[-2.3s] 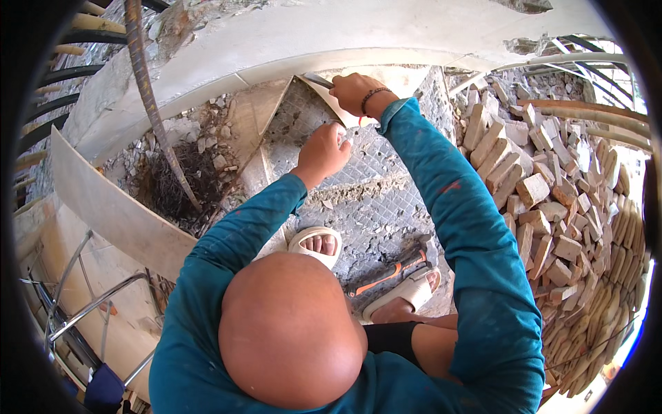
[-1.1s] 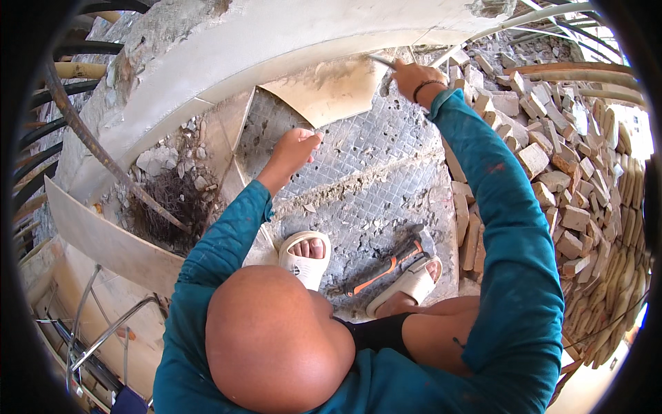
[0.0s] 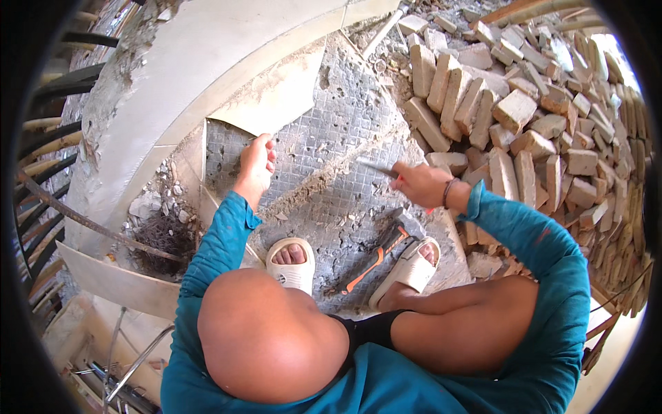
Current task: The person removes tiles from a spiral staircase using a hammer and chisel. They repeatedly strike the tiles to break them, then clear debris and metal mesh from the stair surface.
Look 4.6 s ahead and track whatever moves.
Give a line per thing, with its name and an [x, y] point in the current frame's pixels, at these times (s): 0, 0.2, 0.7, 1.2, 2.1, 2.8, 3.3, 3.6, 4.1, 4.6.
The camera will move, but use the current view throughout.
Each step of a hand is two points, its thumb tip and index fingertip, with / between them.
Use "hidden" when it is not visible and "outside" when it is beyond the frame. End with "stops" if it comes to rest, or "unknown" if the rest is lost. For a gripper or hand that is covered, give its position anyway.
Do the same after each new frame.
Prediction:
chisel with red-orange handle: [398, 178] [413, 167] [423, 178] [424, 177] [406, 201] [408, 202] [403, 201] [402, 207] stops
hammer with orange and black handle: [382, 252] [382, 252] [382, 252] [382, 252] [382, 252] [382, 252] [382, 252] [382, 252] [402, 263] [364, 233]
left hand: [268, 135]/[268, 142] [259, 136]/[258, 139] [251, 135]/[253, 141] [251, 134]/[253, 140] [240, 136]/[241, 134] [253, 135]/[252, 132] [255, 143]/[255, 132] [263, 163]/[268, 155] [307, 201]/[310, 201] [324, 219]/[335, 229]
right hand: [395, 185]/[402, 177] [407, 172]/[414, 164] [415, 185]/[421, 177] [417, 184]/[420, 177] [411, 198]/[405, 182] [416, 198]/[412, 184] [393, 202]/[389, 186] [399, 275]/[387, 243] [392, 261]/[403, 256] [372, 240]/[354, 207]

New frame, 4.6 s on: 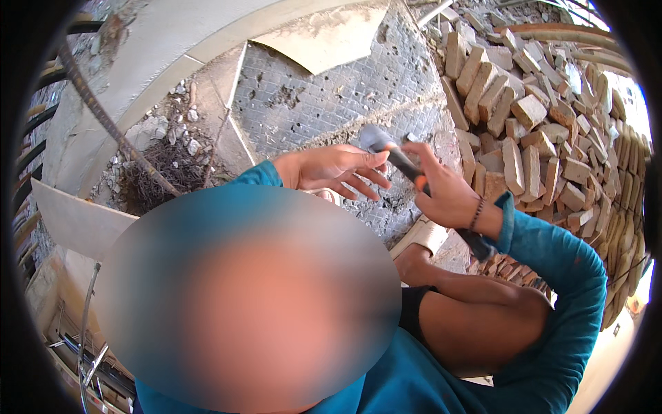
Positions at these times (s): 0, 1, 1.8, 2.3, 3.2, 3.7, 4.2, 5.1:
chisel with red-orange handle: [412, 141] [412, 141] [412, 141] [412, 141] [412, 141] [412, 141] [435, 168] [386, 98]
hammer with orange and black handle: [419, 180] [319, 131] [336, 128] [333, 126] [330, 127] [313, 158] stops
left hand: [386, 159]/[382, 175] [310, 101]/[309, 115] [320, 98]/[326, 112] [320, 97]/[326, 111] [314, 97]/[317, 109] [302, 132]/[304, 146] [341, 154]/[318, 162] [343, 213]/[331, 216]
right hand: [423, 189]/[410, 154] [315, 142]/[310, 118] [340, 141]/[329, 116] [338, 140]/[326, 114] [333, 139]/[323, 114] [321, 154]/[313, 140] [406, 154]/[418, 145] [364, 82]/[366, 77]

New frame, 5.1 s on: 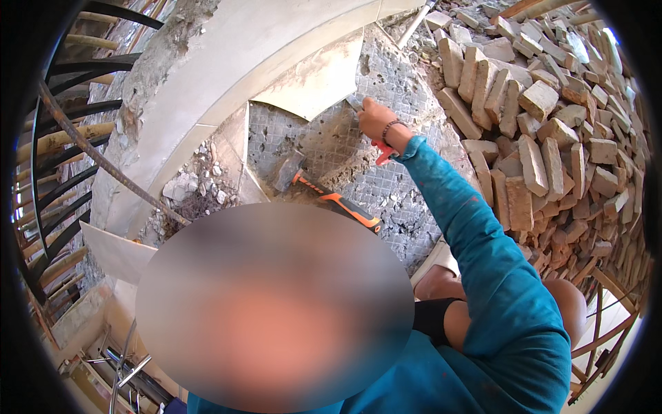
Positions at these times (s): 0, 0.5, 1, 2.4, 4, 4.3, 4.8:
right hand: [361, 115]/[365, 109] [351, 114]/[363, 113] [355, 114]/[361, 116] [358, 101]/[365, 100] [351, 113]/[359, 111] [351, 107]/[358, 105] [365, 102]/[373, 101]

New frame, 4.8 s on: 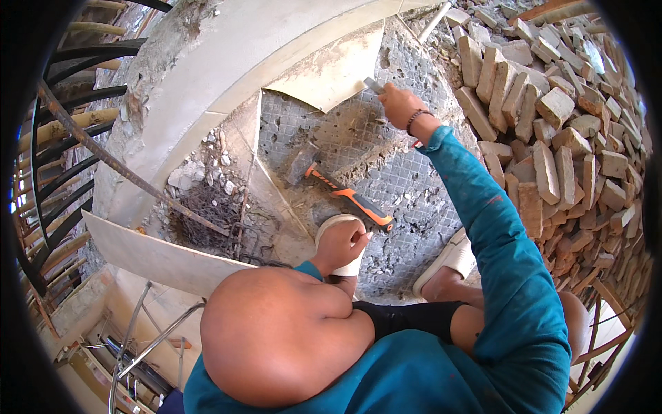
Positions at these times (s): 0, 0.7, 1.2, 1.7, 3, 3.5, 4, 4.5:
chisel with red-orange handle: [395, 114] [431, 107] stops
left hand: [370, 234]/[362, 236] [318, 109]/[316, 111] [317, 104]/[318, 107] [320, 111]/[321, 112] [324, 117]/[323, 113] [322, 125]/[321, 112] [318, 118]/[319, 115] [317, 114]/[316, 115]
right hand: [383, 96]/[390, 95] [370, 87]/[376, 87] [367, 85]/[371, 89] [371, 86]/[375, 86] [377, 81]/[378, 82] [377, 81]/[378, 82] [376, 83]/[376, 84] [373, 82]/[371, 86]

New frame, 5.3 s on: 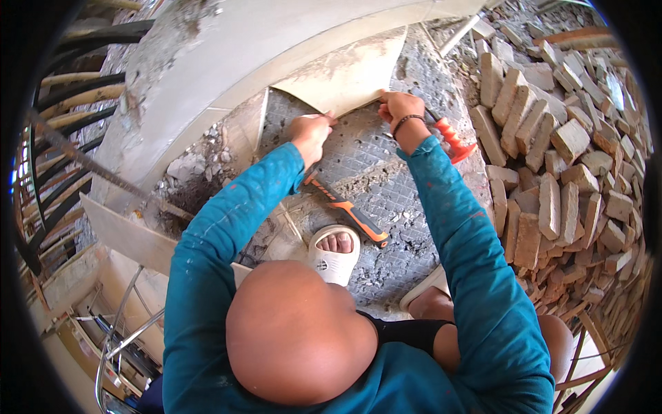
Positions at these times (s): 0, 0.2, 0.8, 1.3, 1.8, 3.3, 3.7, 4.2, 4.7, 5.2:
chisel with red-orange handle: [443, 126] [443, 126] [443, 126] [440, 117] [362, 160] [275, 166] [268, 178] [275, 166] stops
hammer with orange and black handle: [339, 203] [339, 203] [339, 203] [339, 203] [339, 203] [342, 182] [351, 167] [347, 174] [345, 177] [347, 181]
left hand: [334, 109]/[334, 120] [333, 112]/[334, 121] [329, 117]/[326, 123] [314, 134]/[310, 134] [339, 156]/[343, 159] [289, 148]/[293, 152] [280, 168]/[282, 170] [288, 154]/[291, 159] [280, 157]/[284, 164] [281, 154]/[287, 162]
right hand: [382, 90]/[384, 94] [384, 90]/[387, 93] [385, 92]/[385, 95] [423, 119]/[438, 104] [361, 161]/[367, 144] [325, 183]/[325, 179] [340, 169]/[336, 163] [338, 178]/[332, 171] [337, 180]/[330, 172] [339, 185]/[330, 177]

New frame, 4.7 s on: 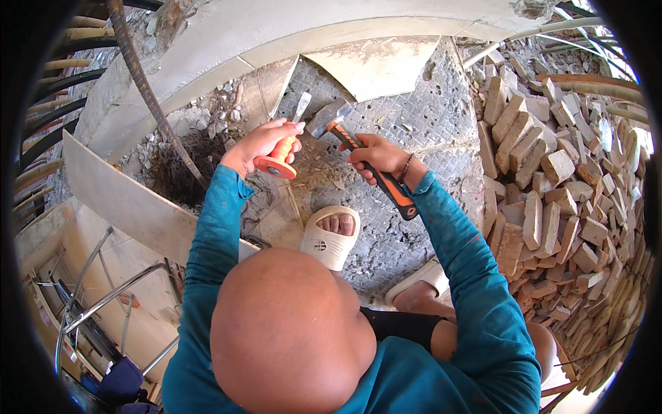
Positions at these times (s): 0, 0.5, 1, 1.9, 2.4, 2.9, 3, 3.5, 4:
chisel with red-orange handle: [289, 137] [292, 134] [293, 136] [293, 132] [333, 152] [367, 145] [371, 145] [376, 146] [376, 121]
hammer with orange and black handle: [363, 157] [364, 161] [372, 161] [383, 160] [409, 174] [432, 164] [437, 168] stops
left hand: [301, 124]/[300, 134] [303, 121]/[303, 133] [304, 121]/[305, 133] [306, 118]/[306, 129] [346, 144]/[346, 149] [377, 131]/[379, 138] [379, 133]/[381, 137] [388, 140]/[384, 139] [385, 115]/[388, 123]
right hand: [352, 160]/[343, 152] [352, 165]/[342, 156] [357, 165]/[349, 155] [367, 162]/[359, 154] [403, 181]/[403, 180] [419, 158]/[429, 144] [400, 154]/[412, 141] [376, 158]/[387, 143] [378, 149]/[385, 131]

